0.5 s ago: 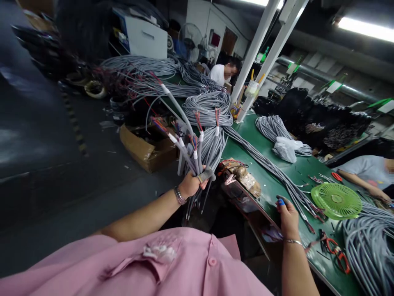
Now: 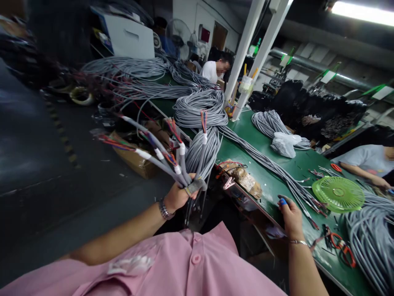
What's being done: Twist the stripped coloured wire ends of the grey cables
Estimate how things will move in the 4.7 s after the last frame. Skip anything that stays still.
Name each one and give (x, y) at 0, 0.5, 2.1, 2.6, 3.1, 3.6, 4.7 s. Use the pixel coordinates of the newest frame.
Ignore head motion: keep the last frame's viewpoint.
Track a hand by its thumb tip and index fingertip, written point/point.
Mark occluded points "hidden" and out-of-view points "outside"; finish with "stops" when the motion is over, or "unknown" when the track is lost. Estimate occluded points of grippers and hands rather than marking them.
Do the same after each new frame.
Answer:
bunch of grey cables with stripped coloured ends: (177, 167) (188, 174) (217, 200) (218, 230) (219, 208) (219, 196) (199, 191)
left hand: (200, 185)/(202, 187) (207, 193)/(208, 195) (220, 205)/(224, 188) (144, 197)/(175, 198) (207, 220)/(215, 209) (217, 219)/(220, 219) (209, 196)/(213, 200)
right hand: (283, 202)/(280, 199) (278, 202)/(277, 199) (212, 208)/(208, 201) (213, 224)/(210, 211) (221, 209)/(215, 214) (217, 201)/(214, 197) (222, 212)/(221, 216)

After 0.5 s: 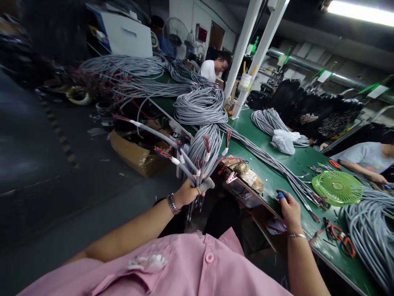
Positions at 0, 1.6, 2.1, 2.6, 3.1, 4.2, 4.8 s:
bunch of grey cables with stripped coloured ends: (192, 167) (222, 191) (224, 217) (223, 199) (223, 188) (203, 184) (209, 184)
left hand: (211, 185)/(211, 187) (224, 195)/(228, 180) (154, 182)/(183, 184) (213, 210)/(219, 200) (221, 210)/(224, 211) (212, 188)/(216, 193) (222, 198)/(219, 200)
right hand: (279, 195)/(278, 192) (217, 198)/(213, 191) (218, 213)/(215, 201) (226, 200)/(219, 205) (221, 192)/(217, 189) (225, 204)/(224, 207) (215, 205)/(213, 207)

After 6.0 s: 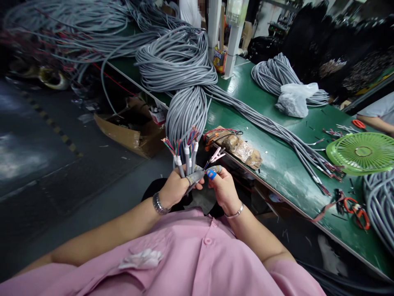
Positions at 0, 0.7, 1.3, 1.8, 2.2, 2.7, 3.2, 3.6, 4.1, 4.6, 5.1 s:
bunch of grey cables with stripped coloured ends: (188, 162) (184, 166) (184, 164) (178, 160) (184, 164) (183, 164) (180, 156) (193, 154) (195, 154) (193, 156) (192, 153)
left hand: (203, 175)/(202, 177) (200, 178)/(198, 182) (201, 176)/(199, 181) (197, 172)/(195, 178) (201, 177)/(198, 184) (201, 174)/(199, 180) (198, 171)/(197, 175) (207, 172)/(205, 176) (210, 171)/(207, 176) (208, 174)/(206, 177) (208, 168)/(207, 173)
right hand: (209, 172)/(210, 173) (205, 174)/(205, 173) (205, 172)/(207, 174) (217, 167)/(211, 171) (203, 173)/(203, 171) (205, 173)/(206, 174) (228, 162)/(218, 166) (227, 155)/(216, 160) (224, 150)/(216, 155) (229, 152)/(215, 154) (227, 153)/(218, 158)

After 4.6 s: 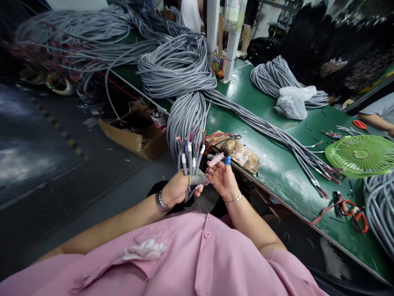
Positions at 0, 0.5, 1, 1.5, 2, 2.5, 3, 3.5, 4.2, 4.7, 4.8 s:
bunch of grey cables with stripped coloured ends: (191, 162) (191, 159) (191, 158) (187, 162) (188, 161) (188, 161) (185, 163) (186, 164) (188, 166) (195, 170) (197, 172)
left hand: (206, 179)/(204, 182) (206, 174)/(205, 177) (206, 173)/(205, 176) (205, 177)/(203, 181) (205, 176)/(204, 177) (204, 175)/(204, 176) (204, 176)/(202, 178) (204, 178)/(202, 179) (205, 179)/(204, 180) (209, 185)/(206, 187) (210, 188)/(207, 189)
right hand: (227, 156)/(213, 159) (225, 158)/(216, 163) (223, 155)/(214, 156) (222, 157)/(213, 158) (223, 158)/(214, 162) (224, 155)/(214, 159) (222, 157)/(214, 159) (213, 171)/(210, 172) (208, 175)/(210, 174) stops

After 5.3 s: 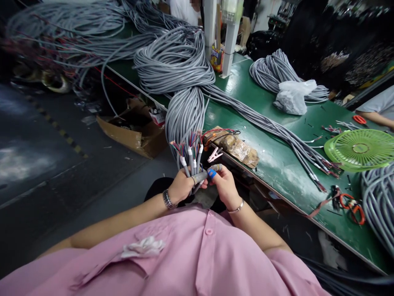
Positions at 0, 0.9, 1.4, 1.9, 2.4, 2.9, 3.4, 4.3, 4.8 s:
bunch of grey cables with stripped coloured ends: (191, 163) (186, 157) (194, 155) (195, 155) (190, 156) (193, 156) (188, 157) stops
right hand: (209, 172)/(211, 172) (225, 155)/(214, 161) (225, 151)/(212, 155) (226, 150)/(213, 154) (225, 153)/(215, 155) (223, 148)/(213, 152) (224, 151)/(214, 153) (228, 150)/(212, 153) (222, 149)/(214, 153)

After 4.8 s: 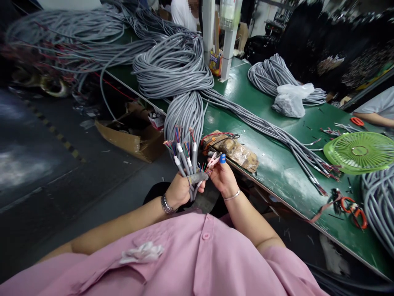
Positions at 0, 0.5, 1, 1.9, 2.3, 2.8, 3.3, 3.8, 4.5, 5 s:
bunch of grey cables with stripped coloured ends: (186, 162) (186, 164) (185, 164) (182, 164) (185, 163) (187, 163) (179, 165) (184, 169) (190, 170) (186, 167)
right hand: (222, 154)/(213, 157) (224, 155)/(212, 158) (221, 156)/(214, 159) (220, 157)/(213, 160) (222, 156)/(212, 160) (221, 155)/(215, 160) (222, 159)/(209, 163) (204, 173)/(206, 174) stops

